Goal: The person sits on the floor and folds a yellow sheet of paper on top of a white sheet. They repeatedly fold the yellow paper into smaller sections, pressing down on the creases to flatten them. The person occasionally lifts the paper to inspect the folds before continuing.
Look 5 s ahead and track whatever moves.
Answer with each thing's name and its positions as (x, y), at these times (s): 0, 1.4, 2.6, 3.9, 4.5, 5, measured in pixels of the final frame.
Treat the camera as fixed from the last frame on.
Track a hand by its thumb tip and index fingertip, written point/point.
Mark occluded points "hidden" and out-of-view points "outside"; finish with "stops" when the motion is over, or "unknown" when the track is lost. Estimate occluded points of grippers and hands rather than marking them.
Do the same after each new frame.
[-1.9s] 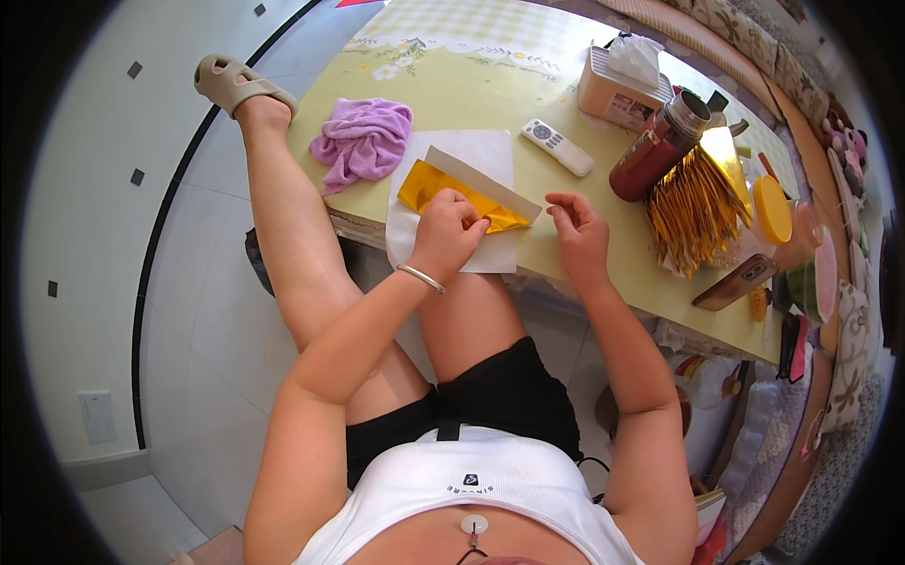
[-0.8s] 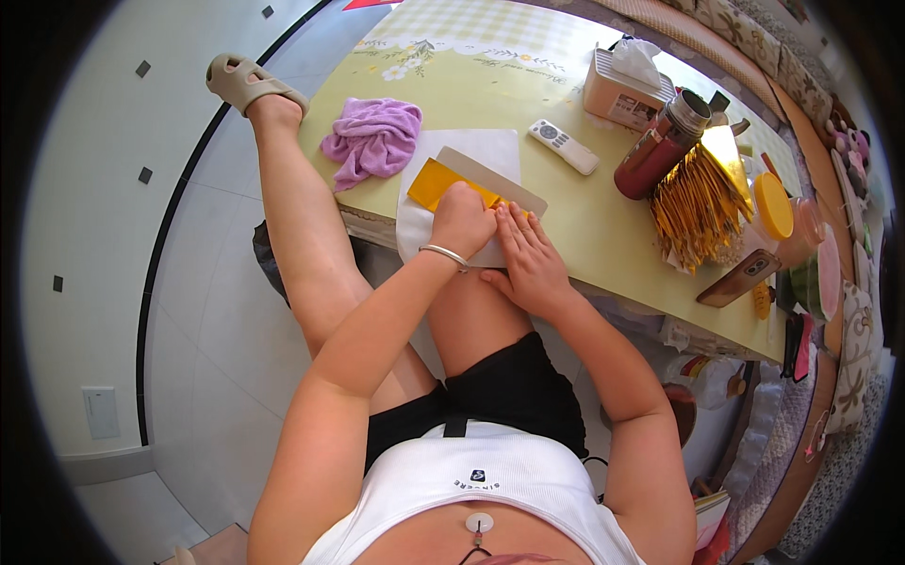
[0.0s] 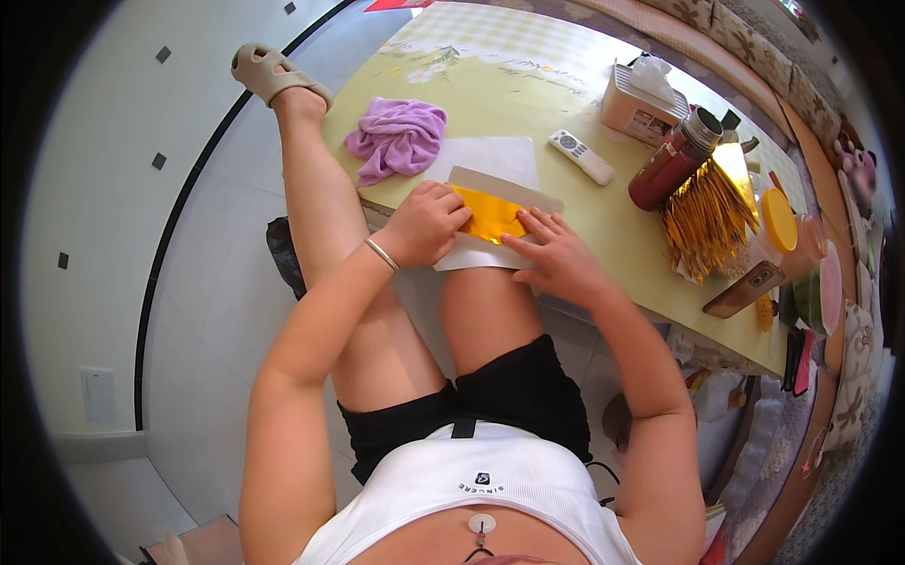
gold foil paper sheet with white back: (493, 210) (511, 214) (510, 216) (505, 196) (510, 191) (516, 226)
left hand: (453, 232)/(466, 215) (478, 206)/(482, 187) (484, 207)/(491, 173) (464, 195)/(463, 195) (457, 206)/(450, 197) (456, 235)/(451, 232)
right hand: (517, 275)/(506, 236) (499, 241)/(499, 210) (542, 203)/(535, 160) (549, 204)/(547, 201) (569, 206)/(567, 201) (582, 252)/(579, 244)

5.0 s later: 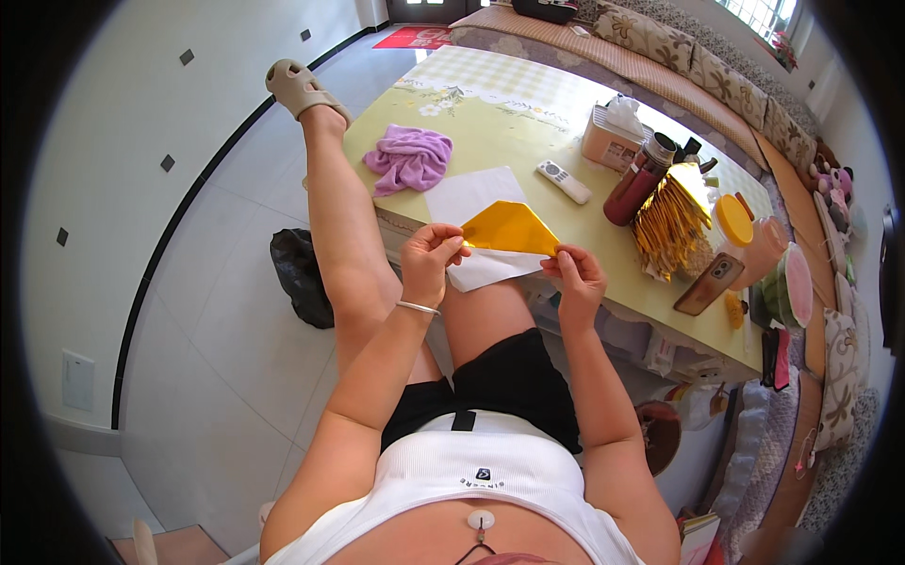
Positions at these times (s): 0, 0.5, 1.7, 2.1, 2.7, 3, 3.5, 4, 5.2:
gold foil paper sheet with white back: (508, 230) (510, 246) (688, 180) (690, 181) hidden hidden hidden hidden hidden
gold foil paper sheet with white back: (478, 208) (478, 208) (478, 208) (506, 224) (520, 224) (523, 215) (523, 215) (526, 216) (531, 218)
left hand: (458, 236)/(454, 233) (454, 255)/(454, 235) (667, 188)/(658, 198) (447, 239)/(448, 229) (473, 250)/(480, 243) (475, 230)/(466, 233) (476, 223)/(464, 230) (482, 216)/(479, 207) (480, 221)/(482, 181)
right hand: (562, 251)/(559, 245) (562, 266)/(557, 258) (615, 291)/(610, 285) (539, 277)/(534, 256) (557, 275)/(553, 257) (550, 240)/(559, 244) (556, 229)/(567, 240) (559, 231)/(567, 240) (560, 239)/(574, 216)

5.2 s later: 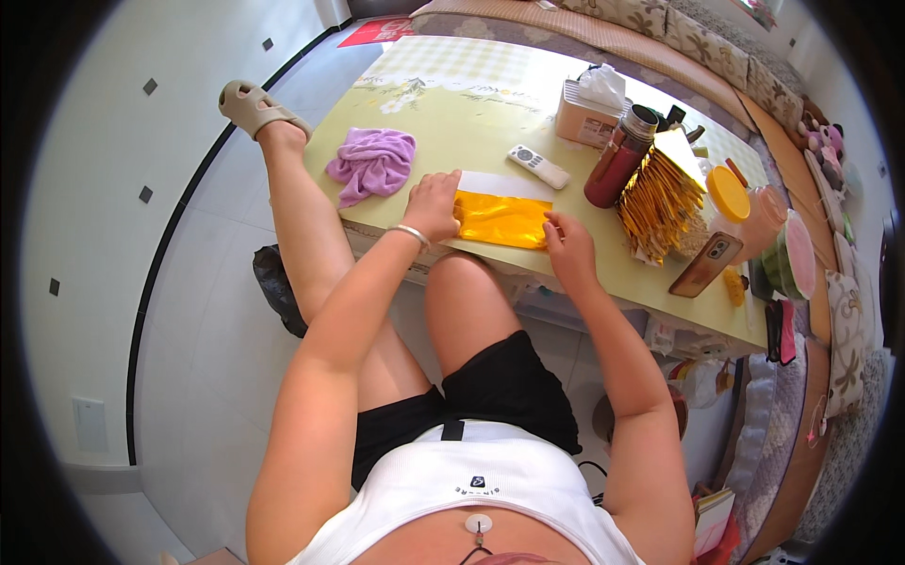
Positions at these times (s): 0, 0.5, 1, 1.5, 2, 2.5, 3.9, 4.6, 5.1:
left hand: (454, 219)/(452, 176) (452, 204)/(452, 200) (454, 211)/(449, 217) (454, 222)/(444, 224) (448, 224)/(439, 222) (447, 224)/(438, 223) (458, 238)/(466, 229) (414, 242)/(442, 219) (419, 247)/(436, 216)
right hand: (541, 230)/(554, 203) (544, 217)/(549, 209) (542, 223)/(544, 231) (537, 243)/(546, 250) (531, 256)/(541, 262) (517, 268)/(535, 266) (526, 259)/(539, 259) (522, 275)/(510, 247) (528, 271)/(519, 251)

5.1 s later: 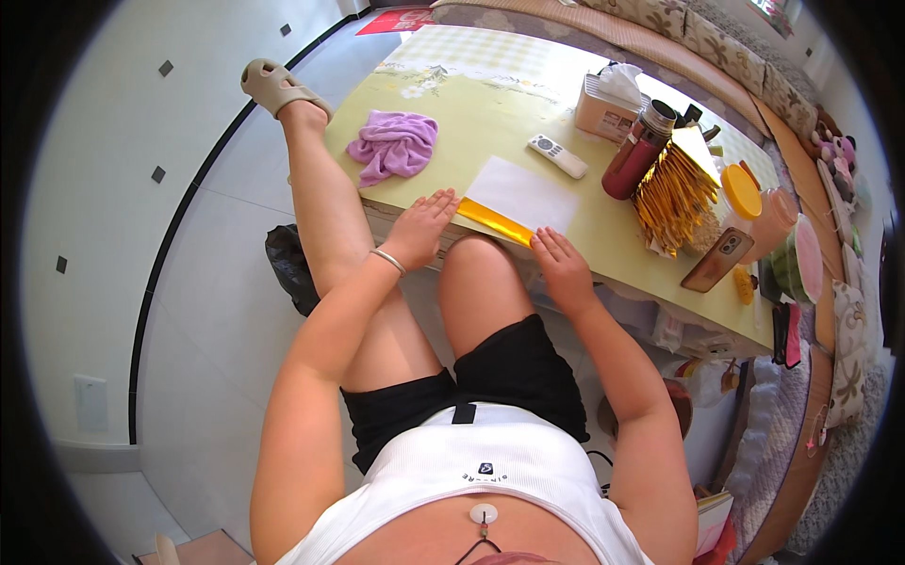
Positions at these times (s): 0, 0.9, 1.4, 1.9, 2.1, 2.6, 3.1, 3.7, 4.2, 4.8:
gold foil paper sheet with white back: (516, 203) (522, 251) (526, 230) (519, 220) (517, 217) (526, 211) (530, 205) stops
left hand: (437, 229)/(456, 199) (482, 232)/(492, 231) (510, 279)/(526, 241) (483, 249)/(498, 231) (467, 237)/(486, 225) (492, 216)/(487, 213) (507, 202)/(496, 183) (534, 245)/(528, 197) (533, 251)/(534, 207) (516, 251)/(513, 200)
right hand: (544, 257)/(537, 236) (563, 253)/(564, 219) (552, 253)/(550, 240) (538, 260)/(535, 246) (548, 251)/(544, 242) (560, 223)/(564, 229) (561, 220)/(569, 228) (572, 219)/(577, 222) (575, 221)/(583, 218) (544, 253)/(561, 215)

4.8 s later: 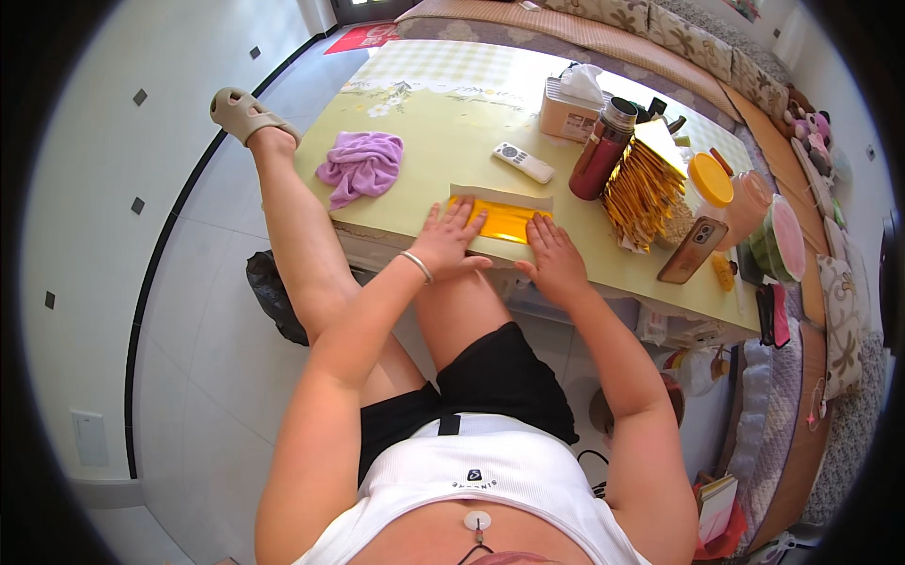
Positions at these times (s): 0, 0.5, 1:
gold foil paper sheet with white back: (501, 215) (487, 221) (480, 213)
left hand: (488, 261)/(482, 210) (489, 265)/(492, 251) (495, 241)/(484, 240)
right hand: (517, 260)/(531, 221) (522, 264)/(525, 253) (517, 230)/(526, 232)

